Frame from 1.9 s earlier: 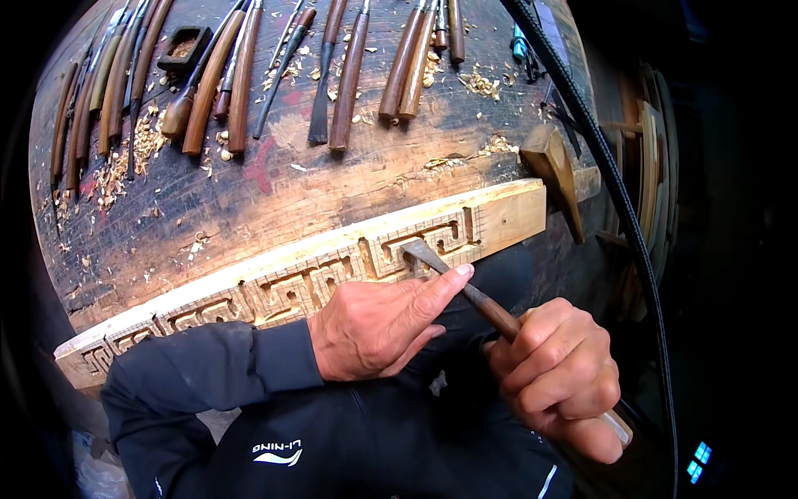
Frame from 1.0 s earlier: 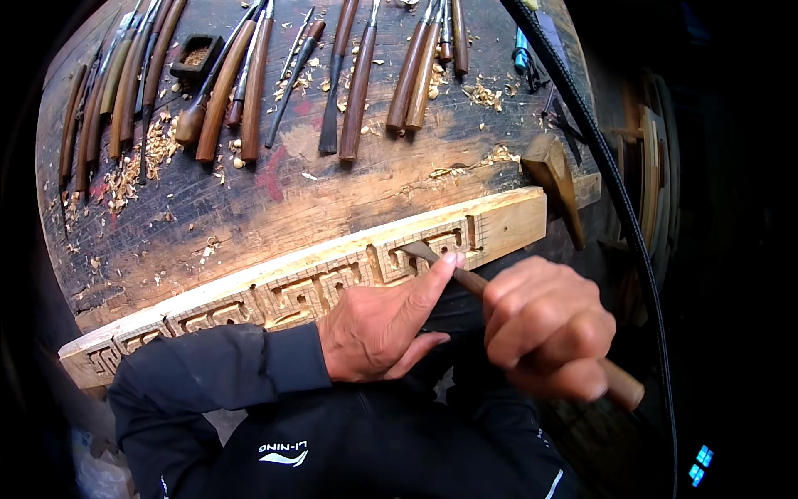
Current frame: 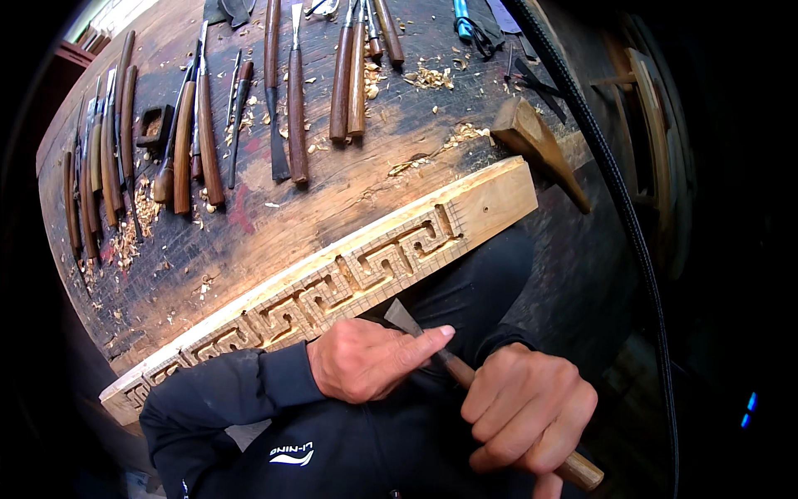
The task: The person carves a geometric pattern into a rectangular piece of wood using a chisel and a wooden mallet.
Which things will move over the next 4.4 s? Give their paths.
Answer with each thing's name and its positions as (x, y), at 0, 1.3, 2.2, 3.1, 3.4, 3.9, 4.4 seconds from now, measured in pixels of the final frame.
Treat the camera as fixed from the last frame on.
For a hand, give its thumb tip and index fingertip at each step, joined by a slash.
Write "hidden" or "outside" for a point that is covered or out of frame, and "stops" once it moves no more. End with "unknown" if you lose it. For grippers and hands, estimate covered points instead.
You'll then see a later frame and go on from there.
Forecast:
flat chisel with wooden handle: (466, 377) (508, 308) (384, 372) (479, 334) (484, 327) (486, 324) (487, 321)
left hand: (418, 356)/(448, 328) (433, 333)/(465, 293) (394, 307)/(390, 288) (426, 314)/(453, 293) (430, 316)/(459, 291) stops
right hand: (555, 492)/(527, 440) (621, 379)/(543, 355) (328, 492)/(380, 450) (503, 361)/(483, 326) (504, 346)/(491, 322) (509, 338)/(492, 316) (515, 333)/(493, 314)

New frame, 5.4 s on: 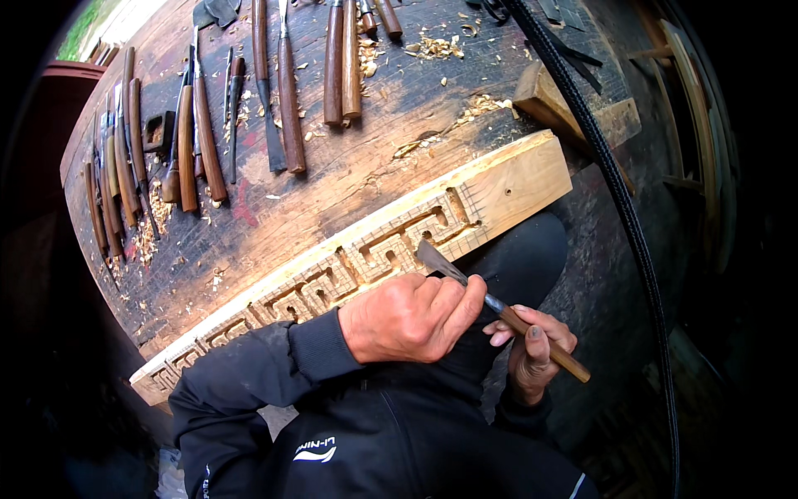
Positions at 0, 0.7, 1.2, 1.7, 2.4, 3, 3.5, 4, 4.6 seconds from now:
flat chisel with wooden handle: (505, 312) (506, 324) (499, 328) (487, 329) (487, 347) (470, 369) (470, 361) (468, 360) (462, 353)
left hand: (448, 303)/(473, 275) (456, 310)/(482, 282) (454, 307)/(474, 282) (445, 306)/(464, 280) (446, 319)/(468, 296) (419, 329)/(452, 319) (419, 321)/(446, 306) (430, 319)/(449, 307) (430, 312)/(441, 301)
right hand: (534, 328)/(515, 304) (537, 359)/(523, 322) (519, 362)/(514, 323) (502, 356)/(499, 324) (494, 392)/(503, 348) (482, 413)/(481, 381) (488, 390)/(486, 366) (487, 383)/(487, 363) (480, 376)/(482, 356)

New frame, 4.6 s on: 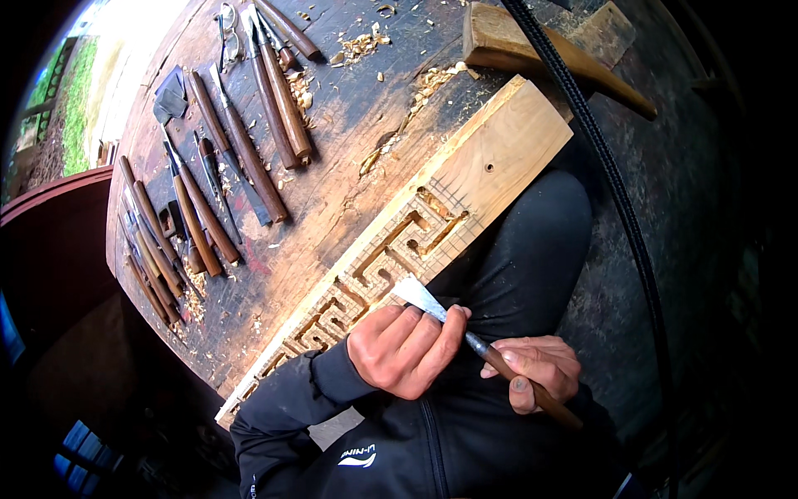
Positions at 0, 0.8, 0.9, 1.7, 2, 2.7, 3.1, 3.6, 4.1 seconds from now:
flat chisel with wooden handle: (489, 354) (491, 346) (494, 348) (491, 336) (479, 320) (507, 363) (503, 372) (516, 371) (484, 332)
left hand: (451, 315)/(455, 304) (447, 320)/(458, 300) (449, 319)/(460, 299) (439, 317)/(455, 290) (436, 314)/(450, 282) (453, 341)/(476, 314) (450, 351)/(477, 332) (457, 345)/(475, 315) (465, 342)/(449, 286)
right hand: (514, 375)/(511, 355) (518, 365)/(513, 354) (519, 367)/(514, 361) (521, 358)/(513, 340) (506, 350)/(502, 321) (516, 426)/(532, 376) (543, 449)/(527, 380) outside/(549, 456) outside/(513, 428)

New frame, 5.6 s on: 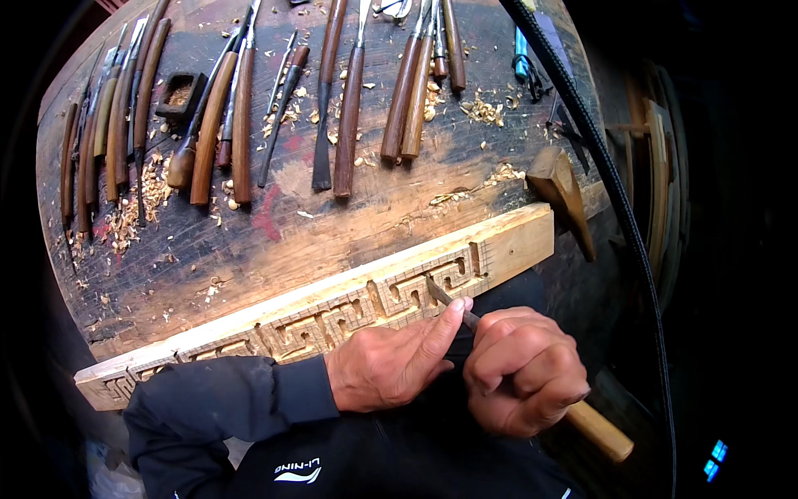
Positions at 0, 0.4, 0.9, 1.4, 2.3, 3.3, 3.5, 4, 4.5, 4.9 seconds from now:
flat chisel with wooden handle: (499, 346) (483, 400) (512, 398) (495, 377) (494, 351) (421, 426) (429, 423) (427, 415) (427, 406) (427, 419)
left hand: (440, 359)/(461, 296) (436, 381)/(478, 345) (442, 392)/(476, 365) (440, 375)/(479, 332) (441, 380)/(473, 306) (403, 388)/(415, 378) (400, 393)/(414, 379) (391, 391)/(419, 374) (386, 387)/(411, 372) (389, 393)/(413, 385)
right hand: (590, 398)/(515, 385) outside/(512, 468) outside/(533, 477) (575, 466)/(511, 438) (582, 425)/(516, 399) outside/(430, 486) outside/(444, 482) outside/(451, 482) (443, 458)/(439, 403) (427, 461)/(440, 419)

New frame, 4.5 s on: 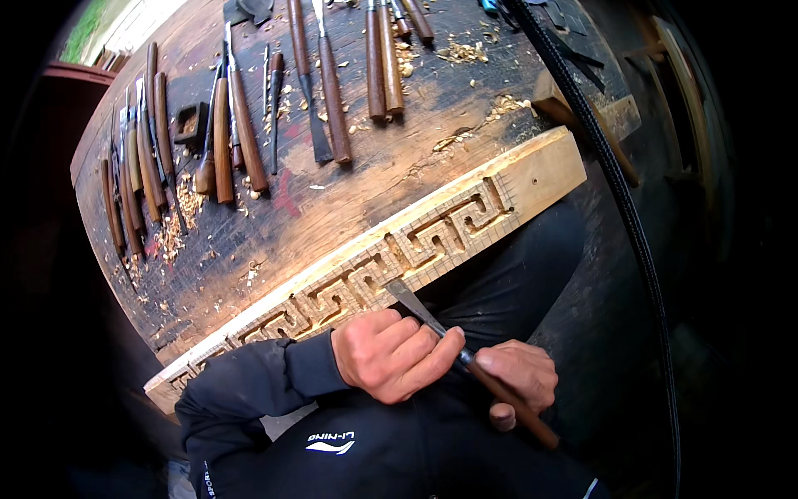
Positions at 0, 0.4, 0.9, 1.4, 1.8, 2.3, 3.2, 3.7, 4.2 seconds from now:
flat chisel with wooden handle: (470, 363) (473, 379) (495, 393) (438, 386) (444, 396) (458, 381) (453, 365) (441, 356) (446, 387)
left hand: (429, 347)/(451, 327) (433, 354)/(453, 341) (436, 376)/(467, 349) (415, 371)/(435, 337) (409, 364)/(423, 341) (410, 343)/(436, 314) (411, 334)/(436, 298) (410, 328)/(426, 290) (414, 346)/(440, 312)
right hand: (487, 421)/(481, 358) (475, 427)/(485, 377) (534, 482)/(525, 441) outside/(460, 464) outside/(465, 467) outside/(499, 465) outside/(509, 455) outside/(484, 448) outside/(462, 471)

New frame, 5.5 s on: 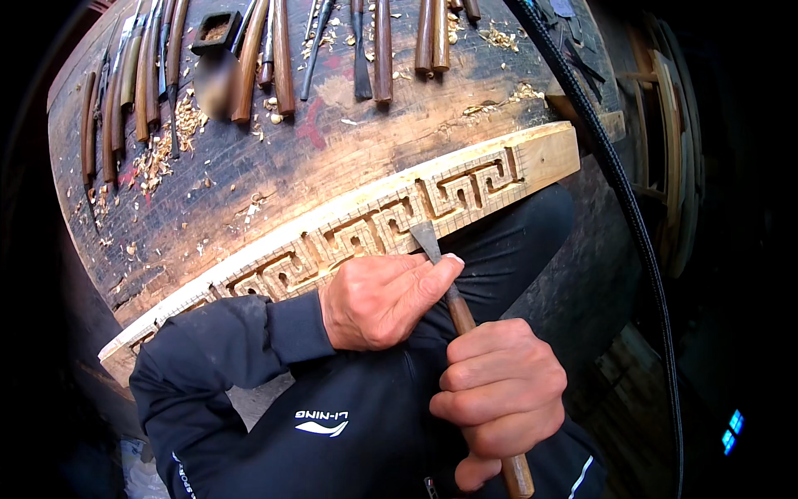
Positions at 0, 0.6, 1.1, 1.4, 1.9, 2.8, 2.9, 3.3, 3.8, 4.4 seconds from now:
flat chisel with wooden handle: (464, 322) (472, 307) (483, 289) (500, 322) (487, 319) (505, 311) (513, 310) (516, 297) (516, 294) (521, 299)
left hand: (421, 291)/(456, 254) (428, 286)/(458, 243) (426, 268)/(456, 227) (434, 298)/(480, 265) (428, 295)/(474, 259) (443, 285)/(487, 251) (444, 283)/(488, 250) (444, 285)/(486, 241) stops
right hand: (438, 478)/(474, 414) (489, 483)/(488, 411) (520, 399)/(513, 356) (558, 439)/(533, 385) (538, 452)/(515, 385) (543, 449)/(524, 388) (565, 444)/(538, 383) (579, 430)/(552, 372) (573, 428)/(550, 371) (578, 431)/(553, 375)

